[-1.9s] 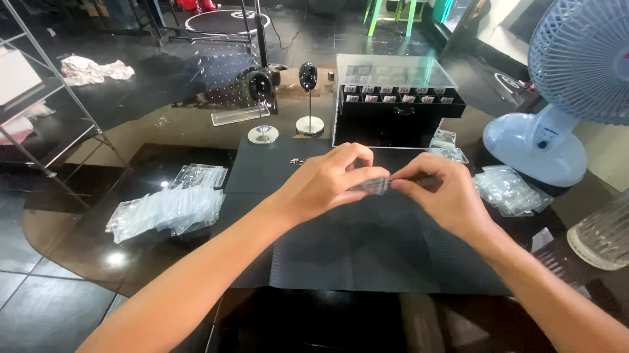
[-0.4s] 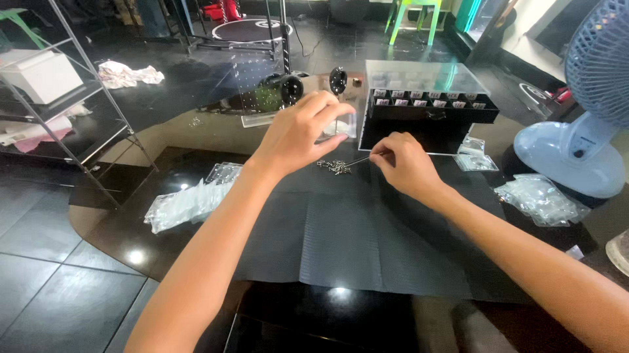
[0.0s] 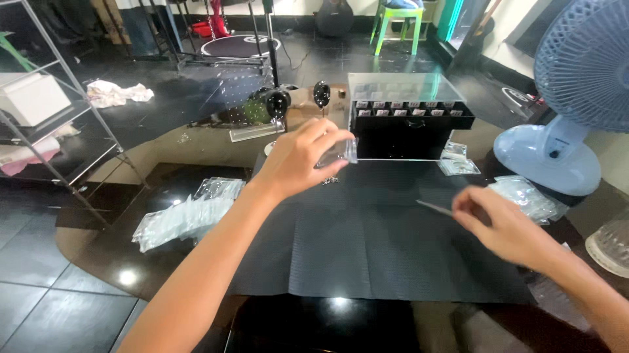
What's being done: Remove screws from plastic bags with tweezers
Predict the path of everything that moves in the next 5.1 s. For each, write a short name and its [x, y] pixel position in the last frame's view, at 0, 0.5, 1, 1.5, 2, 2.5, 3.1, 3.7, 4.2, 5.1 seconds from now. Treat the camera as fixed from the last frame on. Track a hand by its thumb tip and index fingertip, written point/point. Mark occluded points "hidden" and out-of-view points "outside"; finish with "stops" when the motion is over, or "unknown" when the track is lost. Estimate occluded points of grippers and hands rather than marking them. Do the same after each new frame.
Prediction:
metal tweezers: [442, 210] [523, 238] stops
small clear zip bag: [340, 151] [370, 175] [398, 209] [393, 213] [393, 212] [388, 206] [388, 200] [390, 201] [389, 204] [375, 175]
left hand: [344, 161]/[349, 138] [382, 195]/[377, 159] [389, 195]/[388, 192] [391, 193]/[391, 194] [390, 193]/[389, 191] [391, 191]/[389, 185] [388, 183]/[387, 179] [389, 190]/[389, 184] [389, 190]/[392, 187] [367, 170]/[374, 165]
right hand: [457, 216]/[457, 216] [403, 190]/[407, 161] [396, 195]/[393, 192] [395, 197]/[391, 196] [393, 193]/[391, 191] [394, 190]/[392, 188] [397, 185]/[394, 187] [398, 186]/[397, 186] [399, 190]/[397, 191] [396, 194]/[394, 179]

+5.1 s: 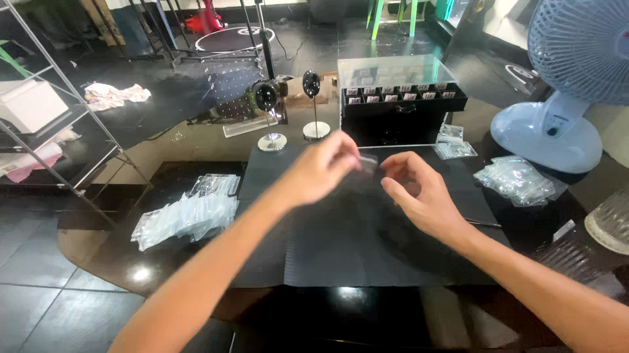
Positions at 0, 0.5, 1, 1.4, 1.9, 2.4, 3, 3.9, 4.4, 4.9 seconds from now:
small clear zip bag: [362, 165] [201, 185] hidden hidden hidden hidden hidden hidden hidden hidden
small clear zip bag: hidden hidden hidden hidden [513, 167] [458, 144] [367, 192] [366, 189] [366, 187] [363, 179]
left hand: [354, 161]/[361, 155] [209, 181]/[215, 174] [229, 159]/[231, 159] [332, 174]/[330, 180] [337, 182]/[334, 189] [367, 179]/[368, 180] [372, 175]/[378, 171] [374, 184]/[367, 182] [380, 199]/[382, 170] [373, 187]/[376, 164]
right hand: [384, 183]/[383, 168] [388, 192]/[382, 171] [438, 166]/[434, 168] [498, 180]/[476, 172] [518, 161]/[504, 160] [476, 135]/[478, 132] [382, 180]/[379, 183] [378, 189]/[374, 185] [381, 188]/[382, 185] [393, 178]/[387, 172]

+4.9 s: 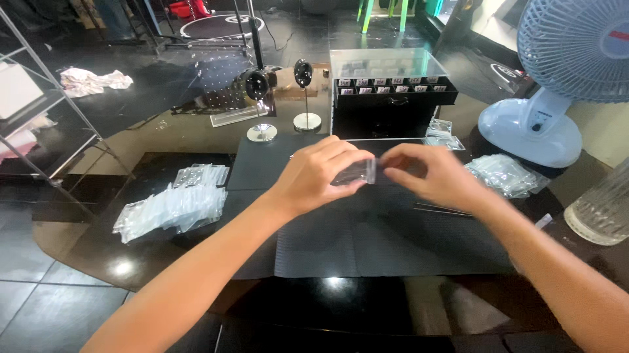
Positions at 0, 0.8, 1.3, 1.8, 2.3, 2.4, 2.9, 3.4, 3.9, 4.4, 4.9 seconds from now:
metal tweezers: [442, 210] [421, 178] [400, 169] [380, 176] [378, 177] [375, 179] [384, 160] [334, 149] [373, 172] [457, 204] [457, 204]
small clear zip bag: [356, 172] [352, 172] [354, 173] [357, 180] [357, 178] [357, 180] [342, 168] [295, 128] [308, 143] [344, 162] [370, 167]
left hand: [365, 180]/[369, 157] [360, 178]/[364, 157] [363, 179]/[369, 157] [363, 186]/[368, 163] [361, 184]/[368, 164] [360, 186]/[368, 165] [345, 179]/[354, 153] [304, 139]/[301, 115] [321, 153]/[316, 127] [358, 178]/[353, 147] [364, 157]/[362, 156]
right hand: [385, 171]/[379, 166] [432, 186]/[427, 185] [405, 174]/[402, 169] [390, 178]/[383, 170] [386, 181]/[379, 174] [383, 181]/[379, 174] [401, 157]/[399, 154] [351, 148]/[349, 142] [394, 167]/[392, 161] [417, 195]/[411, 182] [380, 163]/[380, 158]

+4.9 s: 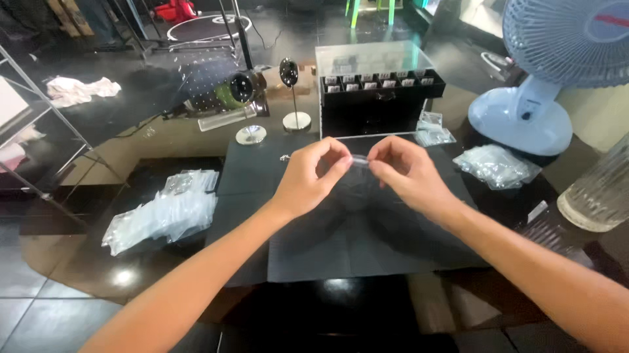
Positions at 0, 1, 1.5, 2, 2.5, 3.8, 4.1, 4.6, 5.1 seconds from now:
small clear zip bag: [358, 169] [359, 186] [358, 188] [360, 176] [357, 169] hidden hidden hidden hidden
left hand: [351, 160]/[349, 159] [356, 179]/[355, 179] [357, 181]/[356, 181] [355, 177]/[355, 174] [351, 164]/[351, 162] [270, 165]/[276, 157] [333, 167]/[331, 173] [325, 188]/[329, 190] [324, 193]/[326, 194]
right hand: [368, 164]/[368, 159] [361, 179]/[360, 178] [362, 179]/[360, 179] [368, 172]/[364, 174] [365, 172]/[368, 176] [468, 145]/[463, 151] [503, 155]/[483, 152] [500, 159]/[498, 149] [498, 160]/[495, 157]

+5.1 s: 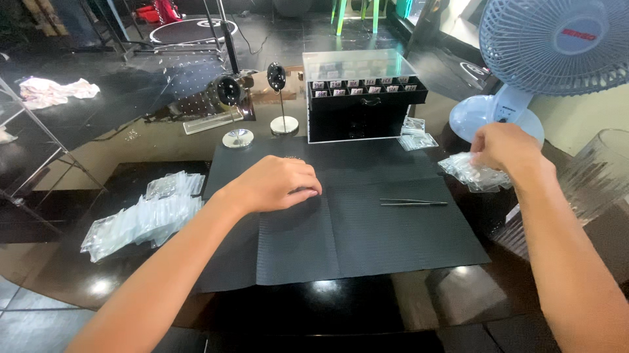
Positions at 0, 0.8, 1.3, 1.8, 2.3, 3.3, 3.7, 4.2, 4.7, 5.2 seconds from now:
small clear zip bag: [476, 165] [425, 151] [335, 191] [336, 200] [337, 208] [342, 193] [341, 190] [340, 188] [349, 188] [342, 184]
left hand: [313, 193]/[314, 194] [334, 185]/[339, 178] [340, 175]/[343, 170] [342, 182]/[340, 180] [351, 192]/[338, 185] [347, 205]/[351, 176] [352, 199]/[352, 175] [352, 197]/[351, 179] [349, 188]/[349, 183] [351, 206]/[348, 167]
right hand: [478, 161]/[476, 158] [436, 145]/[432, 141] [354, 178]/[352, 182] [350, 181]/[347, 191] [349, 190]/[348, 190] [351, 192]/[353, 194] [350, 187]/[352, 191] [351, 191]/[352, 192] [351, 189]/[350, 191] [355, 185]/[353, 184]

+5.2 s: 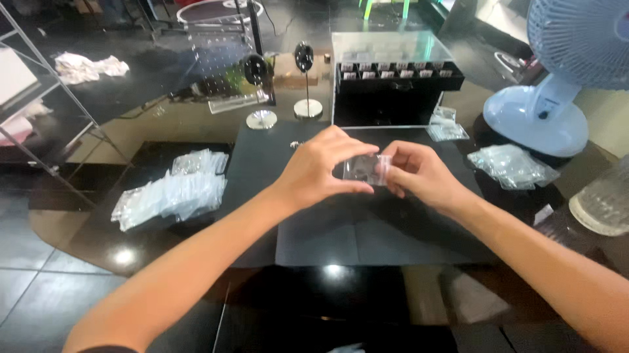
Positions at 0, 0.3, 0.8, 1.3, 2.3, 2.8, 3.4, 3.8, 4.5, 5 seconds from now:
metal tweezers: [473, 195] [473, 195] [438, 194] [405, 152] [391, 155] [394, 146] [388, 149] [387, 149] [409, 126] [327, 134]
small clear zip bag: [366, 170] [367, 165] [357, 159] [351, 155] [365, 160] [366, 154] [370, 152] [369, 150] [329, 124] [276, 88]
left hand: [374, 192]/[374, 151] [374, 173]/[377, 153] [362, 162]/[365, 145] [357, 159]/[357, 141] [361, 166]/[366, 146] [361, 165]/[372, 144] [356, 151]/[361, 125] [356, 145]/[357, 121] [317, 114]/[321, 104] [259, 104]/[261, 86]
right hand: [379, 172]/[377, 171] [387, 159]/[382, 157] [440, 200]/[443, 194] [413, 164]/[411, 156] [401, 161]/[396, 154] [395, 154]/[392, 149] [400, 149]/[397, 148] [401, 151]/[398, 145] [424, 128]/[424, 127] [346, 131]/[344, 129]

